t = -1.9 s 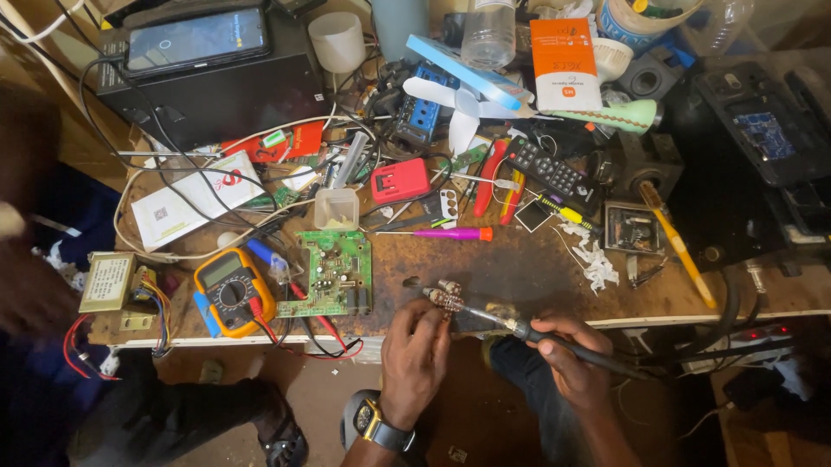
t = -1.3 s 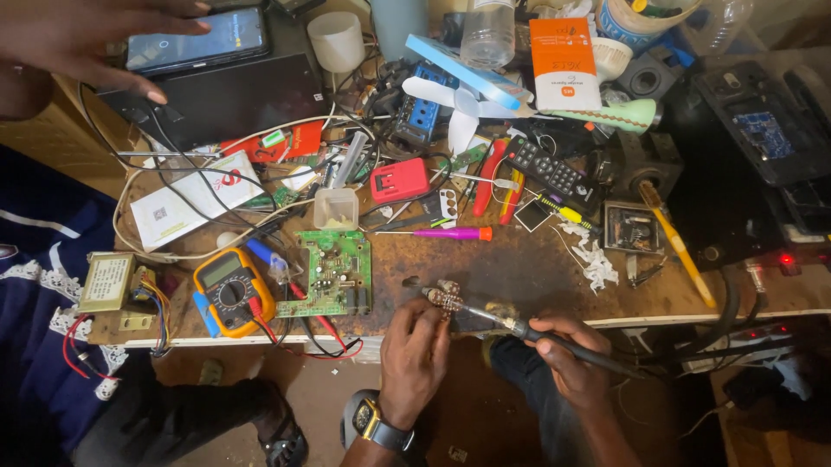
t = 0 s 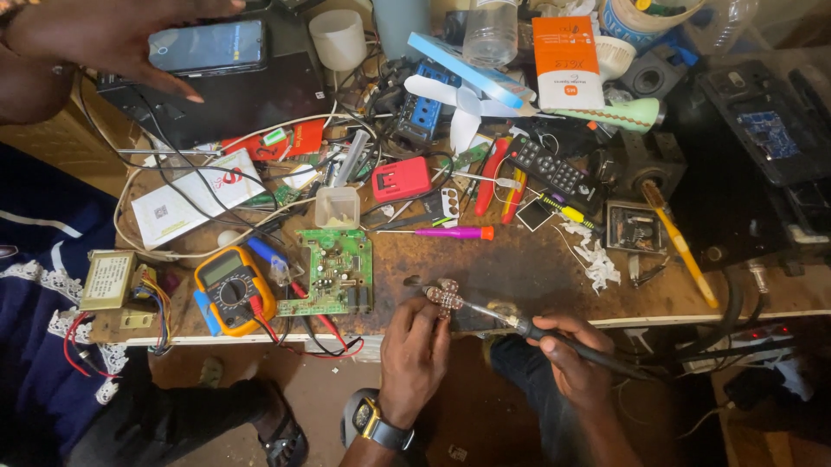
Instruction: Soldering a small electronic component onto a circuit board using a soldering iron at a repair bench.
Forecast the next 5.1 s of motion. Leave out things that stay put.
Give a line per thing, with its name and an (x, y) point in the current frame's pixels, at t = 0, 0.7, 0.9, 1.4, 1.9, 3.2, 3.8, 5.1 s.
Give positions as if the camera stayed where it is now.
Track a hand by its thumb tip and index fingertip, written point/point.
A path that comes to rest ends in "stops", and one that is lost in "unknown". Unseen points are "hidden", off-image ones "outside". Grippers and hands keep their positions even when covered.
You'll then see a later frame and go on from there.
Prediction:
small cross-shaped circuit board: (444, 294) (435, 290) (431, 290) (431, 290) (433, 293) (428, 289) (430, 297) (446, 304)
left hand: (444, 320)/(440, 309) (434, 315)/(427, 308) (429, 314)/(421, 298) (420, 308)/(413, 292) (419, 301)/(419, 281) (407, 299)/(412, 289) (418, 323)/(412, 279) (438, 322)/(438, 306)
right hand: (545, 341)/(539, 320) (560, 335)/(550, 315) stops

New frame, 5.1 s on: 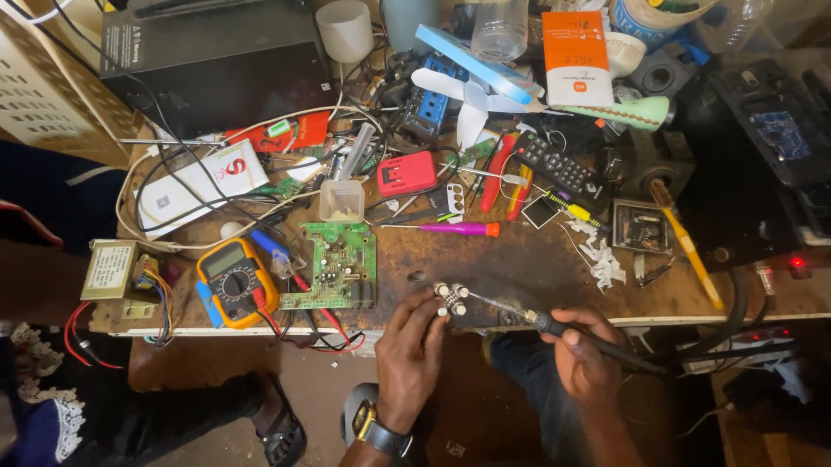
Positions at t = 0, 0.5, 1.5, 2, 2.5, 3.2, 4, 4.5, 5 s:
black-handled soldering iron: (554, 327) (554, 329) (553, 331) (550, 346) (547, 342) (543, 335) (535, 336) (529, 338) (527, 340)
right hand: (567, 333)/(557, 313) (570, 336)/(559, 317) (574, 338)/(559, 322) (567, 356)/(557, 335) (553, 356)/(553, 329) (548, 341)/(545, 323) (534, 341)/(529, 323) (531, 345)/(528, 326) (529, 347)/(529, 329)

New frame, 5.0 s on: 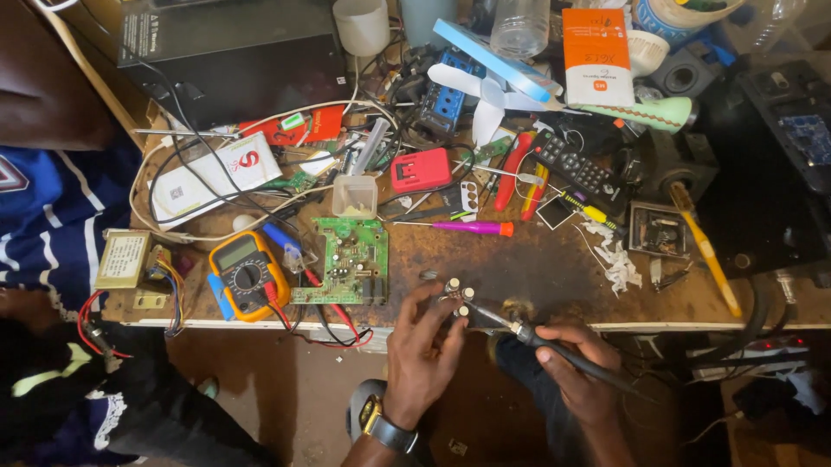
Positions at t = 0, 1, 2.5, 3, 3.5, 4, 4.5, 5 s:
left hand: (463, 320)/(459, 305) (462, 322)/(460, 314) (463, 324)/(461, 316) (463, 324)/(459, 315) (463, 324)/(460, 317) (464, 323)/(460, 317) (460, 323)/(460, 315) (448, 316)/(441, 293)

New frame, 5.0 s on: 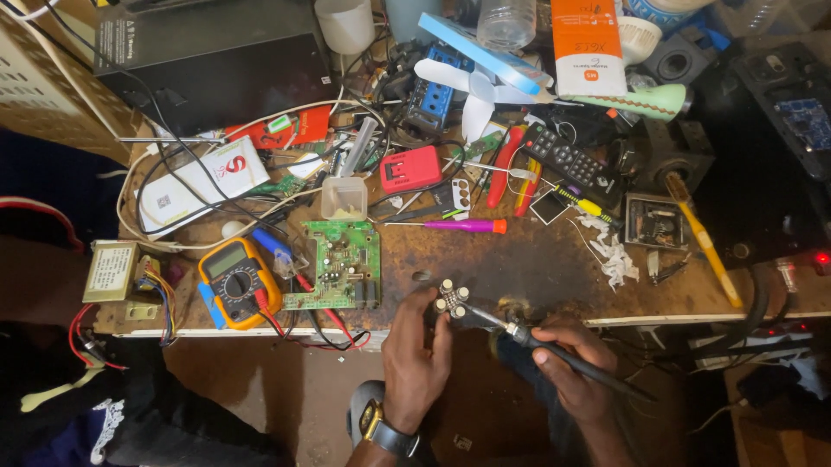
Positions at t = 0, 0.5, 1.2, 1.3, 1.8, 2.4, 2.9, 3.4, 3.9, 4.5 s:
left hand: (442, 317)/(434, 294) (442, 319)/(448, 301) (443, 319)/(446, 304) (443, 319)/(446, 304) (444, 317)/(447, 296) (459, 325)/(459, 318) stops

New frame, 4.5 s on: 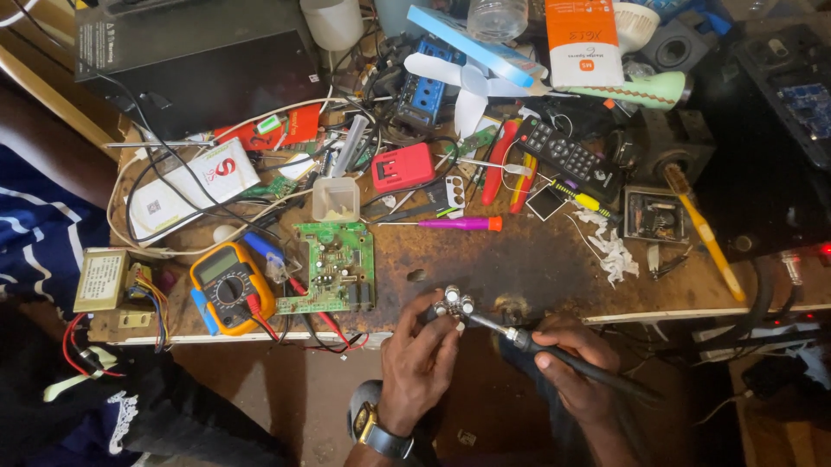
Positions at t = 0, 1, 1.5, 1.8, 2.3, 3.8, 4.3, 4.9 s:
black-handled soldering iron: (541, 349) (542, 356) (541, 368) (529, 367) (534, 371) (672, 368) (830, 383) outside
left hand: (457, 331)/(458, 325) (458, 330)/(457, 324) (459, 328)/(457, 324) (459, 328)/(456, 324) (459, 330)/(457, 324) (456, 332)/(443, 296) stops
right hand: (541, 354)/(536, 337) (544, 359)/(540, 344) (543, 369)/(539, 351) (530, 378)/(527, 354) (535, 380)/(533, 357) (681, 388)/(688, 369) outside outside

